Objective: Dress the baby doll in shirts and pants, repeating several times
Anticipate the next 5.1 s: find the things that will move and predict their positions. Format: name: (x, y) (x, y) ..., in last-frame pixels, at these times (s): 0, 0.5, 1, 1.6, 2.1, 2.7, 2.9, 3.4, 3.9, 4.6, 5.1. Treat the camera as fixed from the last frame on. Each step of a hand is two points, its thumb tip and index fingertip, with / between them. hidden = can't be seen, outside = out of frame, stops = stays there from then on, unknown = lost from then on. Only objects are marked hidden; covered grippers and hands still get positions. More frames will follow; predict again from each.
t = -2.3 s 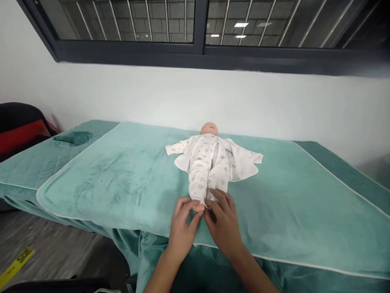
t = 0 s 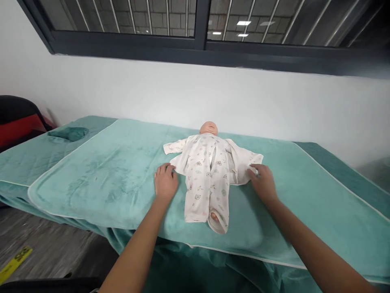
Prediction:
white printed baby shirt: (214, 152) (210, 151) (207, 151) (209, 151) (209, 151) (209, 151) (209, 151) (209, 151) (210, 152) (209, 149) (210, 142)
left hand: (174, 172)/(175, 168) (173, 166)/(173, 165) (183, 153)/(183, 155) (201, 131)/(202, 132) (208, 130)/(208, 134) (209, 129)/(209, 130) (209, 129)/(209, 131) (208, 131)/(209, 129) (207, 132)/(210, 132) (204, 132)/(209, 132) (209, 133)/(209, 138)
right hand: (248, 172)/(248, 169) (239, 150)/(236, 149) (217, 134)/(220, 141) (214, 127)/(215, 134) (211, 130)/(211, 134) (212, 129)/(211, 130) (210, 130)/(209, 132) (209, 133)/(208, 134) (212, 132)/(212, 131) (216, 135)/(209, 136) (211, 137)/(217, 142)

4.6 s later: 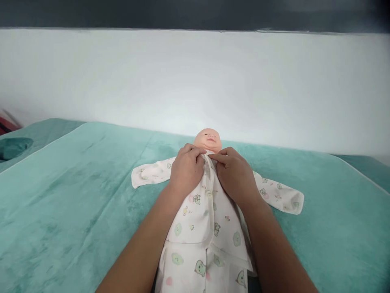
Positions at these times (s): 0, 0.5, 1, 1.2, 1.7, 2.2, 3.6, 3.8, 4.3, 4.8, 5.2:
left hand: (200, 156)/(208, 155) (207, 164)/(207, 172) (213, 165)/(209, 174) (211, 165)/(208, 173) (212, 167)/(209, 174) (213, 167)/(212, 170) (213, 168)/(212, 165) (210, 169)/(207, 163) (208, 167)/(201, 160) (206, 172)/(206, 163) (208, 181)/(206, 185)
right hand: (220, 162)/(208, 162) (212, 171)/(223, 182) (214, 165)/(219, 177) (214, 165)/(219, 175) (215, 166)/(218, 173) (213, 164)/(216, 170) (212, 173)/(213, 167) (214, 174)/(214, 167) (212, 174)/(214, 167) (213, 170)/(214, 166) (216, 181)/(228, 190)

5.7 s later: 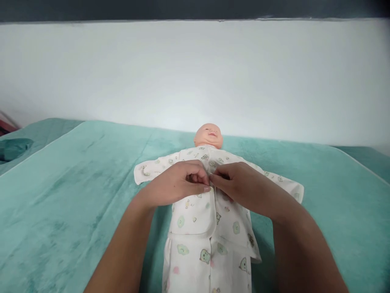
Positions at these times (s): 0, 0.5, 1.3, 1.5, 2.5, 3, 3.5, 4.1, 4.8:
white printed baby shirt: (211, 195) (206, 201) (210, 201) (210, 201) (209, 201) (208, 200) (208, 197) (210, 187) (210, 182)
left hand: (210, 188)/(204, 190) (210, 189)/(207, 190) (216, 189)/(210, 189) (216, 189)/(209, 189) (204, 190)/(209, 181) (206, 189)/(203, 179) (198, 172)/(202, 169) (136, 186)/(127, 173) (129, 175)/(135, 168)
right hand: (214, 180)/(231, 190) (218, 183)/(229, 197) (219, 182)/(226, 200) (220, 185)/(219, 190) (211, 191)/(217, 188) (214, 188)/(215, 186) unknown

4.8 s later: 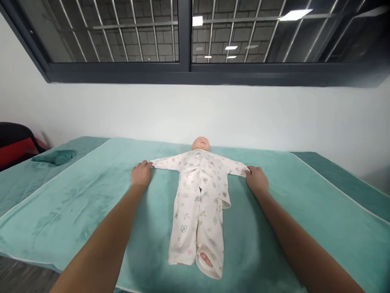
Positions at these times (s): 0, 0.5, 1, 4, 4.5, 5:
white printed baby pants: (198, 225) (198, 220) (197, 219) (200, 211) (200, 211) (197, 218)
left hand: (150, 168)/(152, 166) (172, 188)/(173, 179) (193, 194)/(194, 186) unknown
right hand: (248, 171)/(247, 168) (219, 197)/(218, 190) (224, 200)/(220, 199) unknown

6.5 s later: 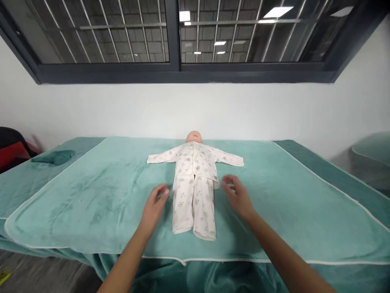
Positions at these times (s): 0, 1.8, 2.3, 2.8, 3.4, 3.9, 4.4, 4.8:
bundle of white baby clothes: hidden outside outside (211, 227) (244, 174) (240, 170) stops

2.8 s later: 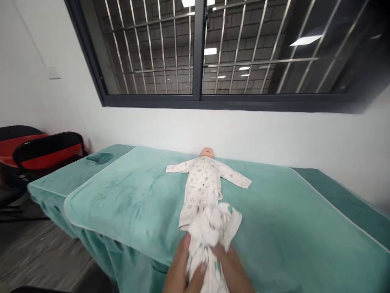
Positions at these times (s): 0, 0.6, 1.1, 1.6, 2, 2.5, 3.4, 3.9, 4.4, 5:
bundle of white baby clothes: (210, 240) (251, 197) (249, 192) stops
left hand: (202, 266)/(192, 231) (199, 166)/(201, 160) (203, 160)/(209, 156) (202, 159)/(206, 155) (202, 158)/(207, 155) (202, 157)/(207, 155) (203, 161)/(204, 162) (203, 168)/(206, 167) (206, 169)/(205, 169) (199, 162)/(194, 164)
right hand: (207, 239)/(202, 227) (231, 178)/(242, 169) (206, 158)/(208, 160) (209, 158)/(205, 155) (208, 156)/(206, 155) (209, 154)/(210, 154) (206, 153)/(205, 159) (206, 159)/(205, 164) (207, 160)/(206, 165) (215, 157)/(214, 160)

